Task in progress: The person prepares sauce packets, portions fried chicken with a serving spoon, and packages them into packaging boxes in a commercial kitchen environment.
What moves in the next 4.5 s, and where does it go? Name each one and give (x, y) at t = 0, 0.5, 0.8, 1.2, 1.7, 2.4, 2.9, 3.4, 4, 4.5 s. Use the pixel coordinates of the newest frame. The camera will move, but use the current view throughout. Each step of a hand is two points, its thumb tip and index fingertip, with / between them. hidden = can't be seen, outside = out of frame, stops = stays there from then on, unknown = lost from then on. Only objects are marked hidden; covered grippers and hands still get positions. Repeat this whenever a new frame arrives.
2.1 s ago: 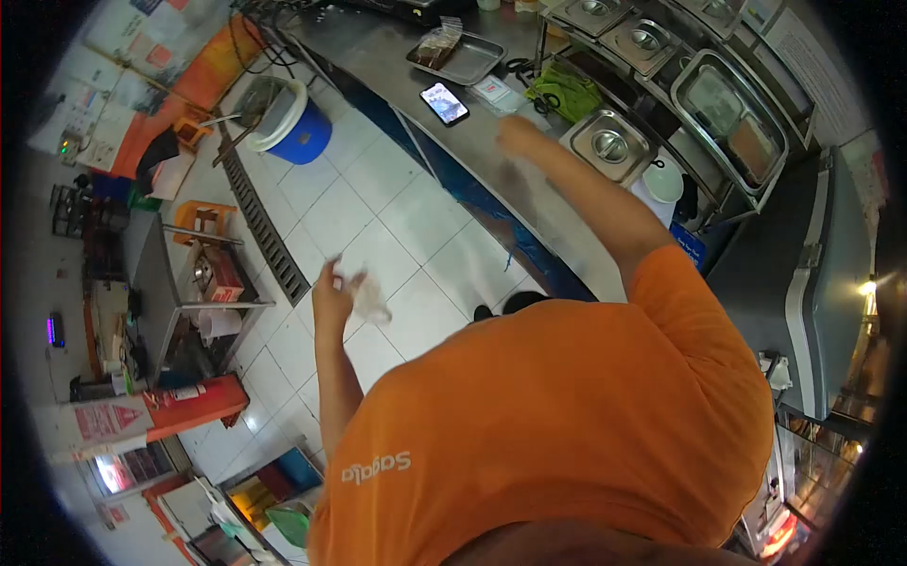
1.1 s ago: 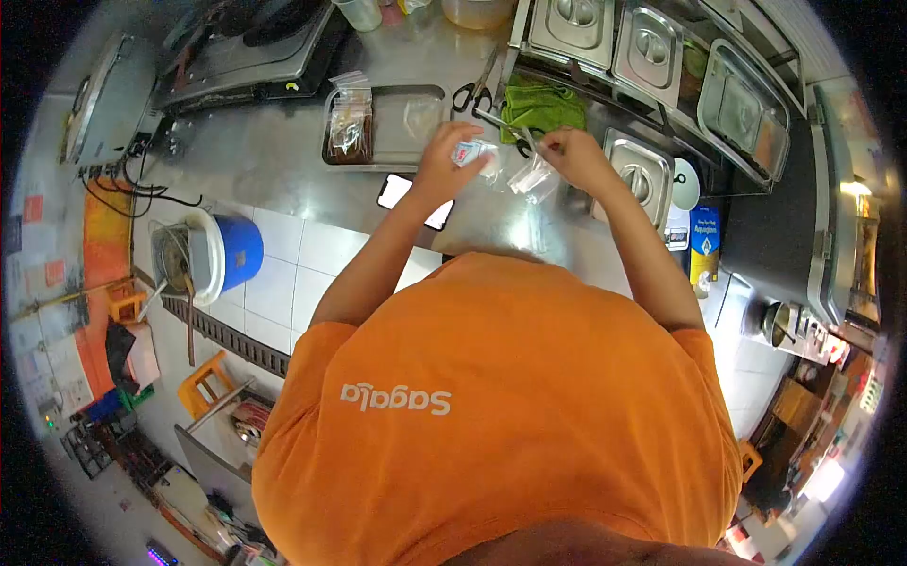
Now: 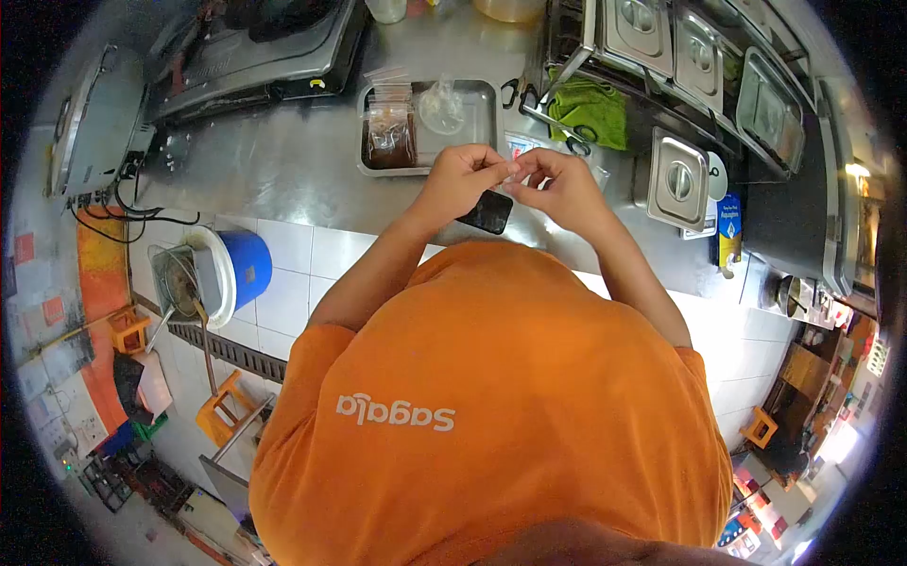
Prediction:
small zip sauce bag: (512, 174) (514, 185) (514, 186) (525, 192) (527, 184) (449, 145) (455, 153) (416, 158) (425, 146) (435, 146)
narrow steel pan lid: (638, 24) (638, 24) (638, 24) (638, 24) (638, 24) (642, 14) (605, 150) (619, 137) stops
dark sauce ladle: hidden hidden hidden hidden hidden hidden (621, 42) (636, 36) (634, 35) (643, 51)
left hand: (513, 167)/(506, 176) (514, 179)/(504, 186) (510, 171)/(500, 182) (520, 196)/(507, 198) (540, 223)/(541, 163) (444, 124)/(465, 127) (441, 118)/(465, 118) (408, 132)/(424, 127) (419, 130)/(431, 116) (436, 132)/(444, 119)
right hand: (515, 182)/(517, 173) (523, 180)/(534, 180) (522, 188)/(536, 186) (532, 193)/(539, 194) (532, 201)/(530, 187) (641, 11)/(650, 4) (612, 150)/(615, 141) (657, 59)/(661, 65) (675, 37)/(675, 38) (676, 53)/(676, 52)

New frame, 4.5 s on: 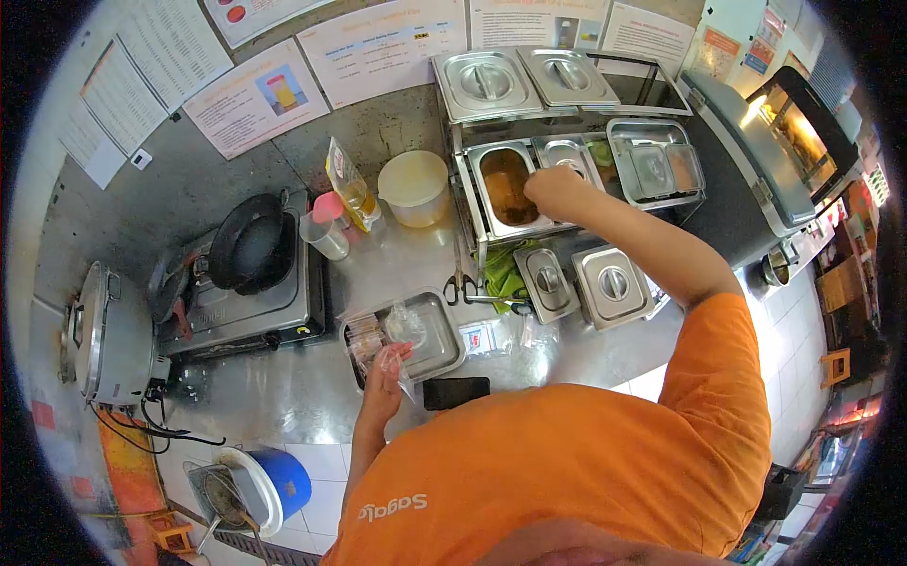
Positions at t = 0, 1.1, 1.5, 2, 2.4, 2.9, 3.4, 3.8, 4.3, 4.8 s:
small zip sauce bag: (402, 371) (414, 387) (455, 346) (531, 245) (541, 250) (560, 260) (524, 234) (499, 217) (470, 198) (497, 165)
dark sauce ladle: (526, 207) (526, 187) (530, 196) (545, 174) (533, 231) (544, 165) (520, 193) (538, 206) (535, 184) (541, 154)
left hand: (398, 363)/(402, 347) (415, 377)/(409, 354) (463, 348)/(456, 316) (543, 254)/(536, 231) (546, 241)/(536, 222) (575, 277)/(560, 250) (614, 499)/(600, 454) (580, 406)/(564, 353) (493, 207)/(468, 170) (518, 171)/(481, 140)
right hand: (545, 197)/(545, 195) (574, 213)/(568, 205) (573, 216)/(567, 206) (579, 200)/(579, 194) (590, 247)/(587, 239) (593, 193)/(591, 190) (552, 189)/(549, 184) (552, 208)/(549, 198) (572, 193)/(570, 193) (576, 173)/(575, 170)

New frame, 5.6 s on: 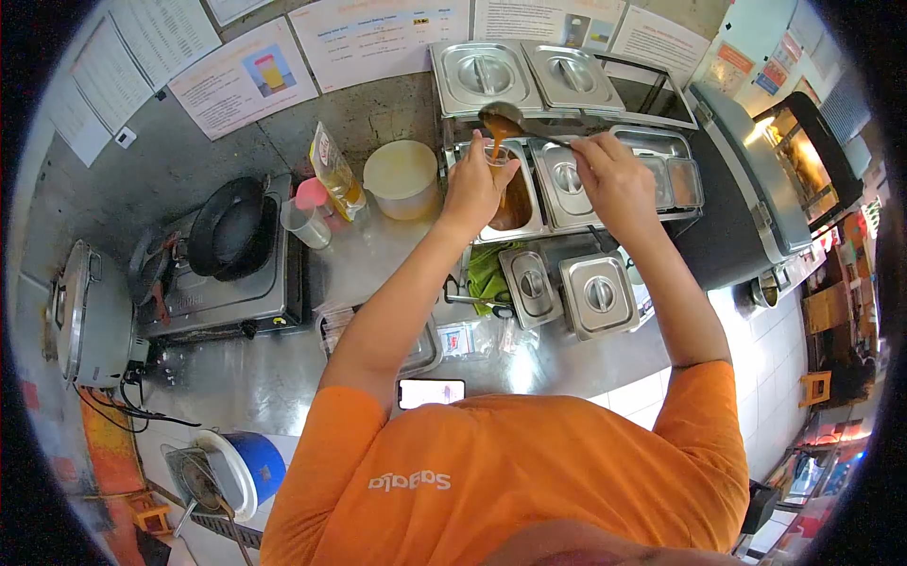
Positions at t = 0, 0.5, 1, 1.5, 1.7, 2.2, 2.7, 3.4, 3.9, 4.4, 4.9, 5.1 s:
small zip sauce bag: (497, 167) (483, 175) (451, 267) (450, 325) (459, 330) (529, 353) (516, 333) (537, 342) hidden hidden hidden hidden
small zip sauce bag: (510, 338) (510, 338) (510, 338) (510, 338) (510, 338) (510, 338) (510, 338) (510, 338) (506, 346) (490, 380) (521, 376) (519, 358)
dark sauce ladle: (526, 132) (522, 200) (512, 211) (503, 222) stops
left hand: (514, 163)/(479, 137) (500, 184)/(470, 165) (438, 273)/(421, 256) (413, 348)/(419, 343) (426, 355)/(428, 353) (418, 379)/(414, 363) (378, 384)/(377, 373) (392, 397)/(392, 388) (432, 423)/(438, 412) (457, 418)/(456, 413) (515, 396)/(516, 399) (518, 384)/(510, 385)
right hand: (582, 156)/(580, 144) (533, 191)/(536, 189) (456, 271)/(459, 271) (428, 353)/(431, 334) (449, 363)/(455, 346) (542, 361)/(544, 354) (513, 338)/(513, 332) (510, 332)/(516, 328) (505, 353)/(503, 348) (492, 390)/(489, 379) (516, 390)/(516, 384) (528, 372)/(529, 367)

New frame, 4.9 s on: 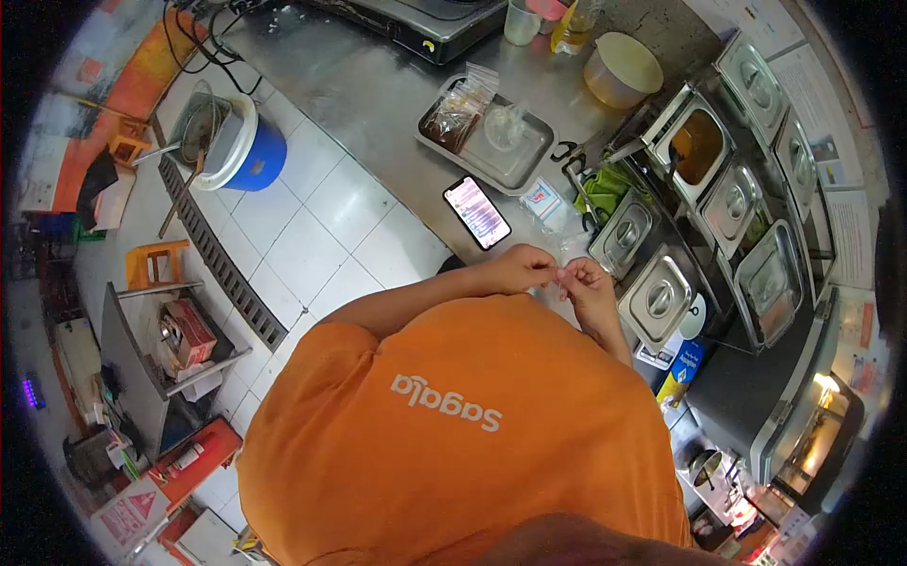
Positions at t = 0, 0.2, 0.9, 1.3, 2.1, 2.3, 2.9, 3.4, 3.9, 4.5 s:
small zip sauce bag: (560, 276) (572, 266) (584, 269) (577, 275) (557, 257) (564, 254) (672, 159) (724, 126) (729, 123) (726, 131)
dark sauce ladle: (672, 164) (672, 164) (672, 164) (678, 159) (692, 167) (700, 183) (737, 165) (761, 151) (773, 140) (770, 136)
left hand: (556, 276)/(550, 282) (562, 274)/(553, 269) (594, 300)/(601, 260) (575, 300)/(581, 260) (557, 284)/(570, 238) (568, 279)/(574, 233) (689, 194)/(692, 135) (742, 150)/(732, 102) (749, 143)/(734, 105) (744, 139)/(734, 109)
right hand: (561, 273)/(565, 270) (578, 276)/(583, 273) (648, 254)/(656, 240) (677, 170)/(682, 157) (706, 180)/(710, 177) (710, 191)/(712, 194) (748, 203)/(741, 205) (771, 194)/(762, 198) (788, 189)/(792, 185) (786, 192)/(791, 188)

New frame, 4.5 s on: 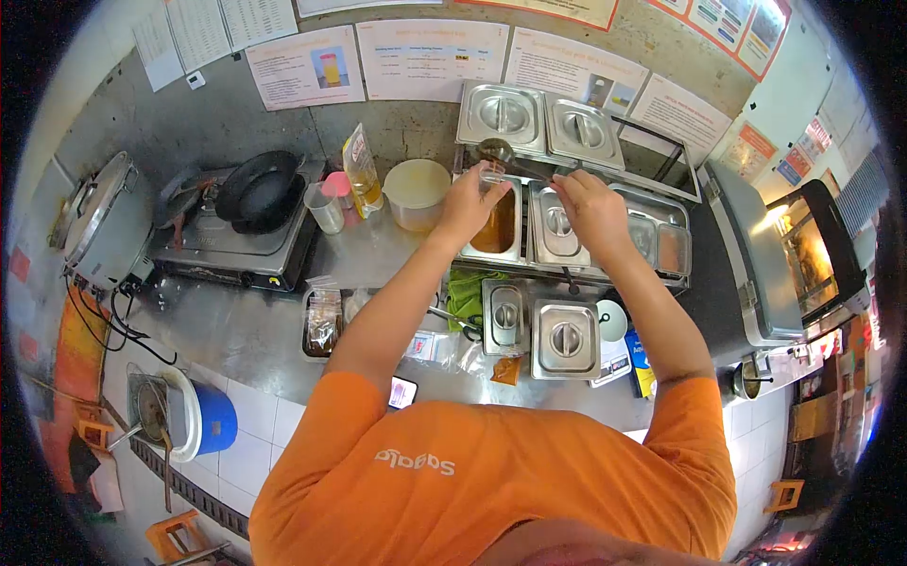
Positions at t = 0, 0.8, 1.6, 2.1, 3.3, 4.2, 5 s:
small zip sauce bag: (506, 369) (506, 369) (506, 369) (506, 369) (506, 369) (506, 369) (628, 453)
small zip sauce bag: (493, 188) (421, 247) (397, 319) (402, 316) (297, 320) (300, 346) (615, 470)
narrow steel pan lid: (503, 317) (503, 317) (503, 317) (503, 317) (491, 319) (494, 207) (494, 207)
dark sauce ladle: (517, 161) hidden hidden hidden (508, 253) (508, 253) hidden
left hand: (505, 184)/(486, 165) (441, 253)/(417, 232) (387, 294)/(398, 292) (400, 298)/(408, 297) (286, 294)/(296, 298) (280, 334)/(289, 332) (632, 455)/(634, 458)
right hand: (558, 190)/(560, 182) (421, 263)/(429, 246) (405, 304)/(415, 275) (412, 305)/(426, 268) (496, 320)/(502, 306) (469, 312)/(477, 291) (630, 467)/(634, 461)

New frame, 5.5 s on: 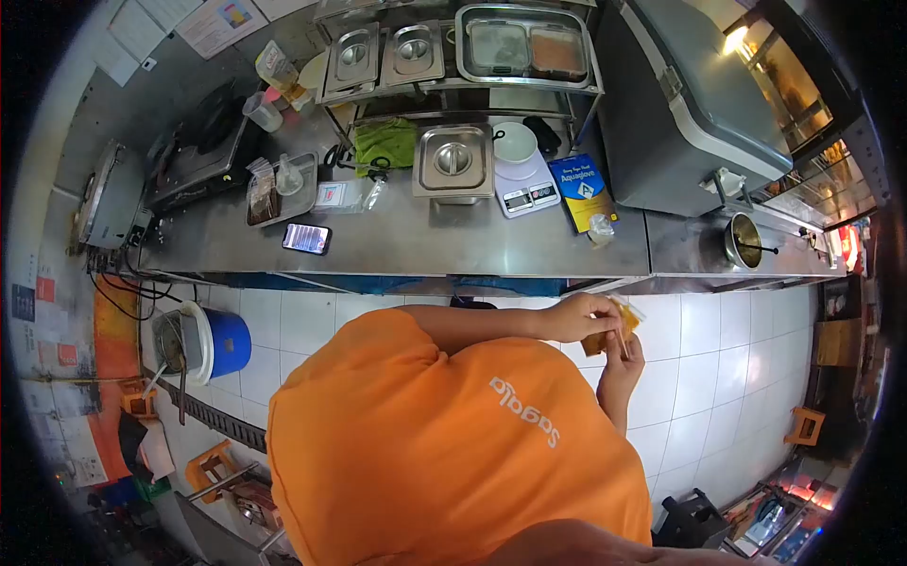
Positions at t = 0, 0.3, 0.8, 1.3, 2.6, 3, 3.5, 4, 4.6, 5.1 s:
clear plastic glove: (289, 177) (289, 177) (280, 173) (660, 36) (841, 264) (852, 274) (855, 278) (861, 258) (846, 264) (864, 261)
small zip sauce bag: (626, 316) (626, 314) (640, 297) (712, 377) hidden hidden hidden (833, 263) (833, 263) hidden
small zip sauce bag: (597, 338) (602, 339) (609, 320) (683, 383) hidden hidden hidden (826, 266) (826, 266) hidden
left hand: (612, 323)/(616, 319) (361, 163)/(362, 157) (295, 145)/(294, 145) (691, 93)/(683, 71) (850, 254)/(850, 258) (854, 264)/(854, 270) (855, 272)/(854, 271) (862, 274)/(864, 272) (851, 292)/(852, 290) (853, 288)/(852, 286)
right hand: (611, 334)/(614, 324) (616, 328)/(615, 324) (631, 306)/(631, 302) (706, 382)/(705, 381) (845, 255)/(842, 252) (859, 257)/(858, 262) (868, 268)/(864, 279) (872, 259)/(862, 250) (854, 253)/(847, 241) (876, 264)/(875, 249)

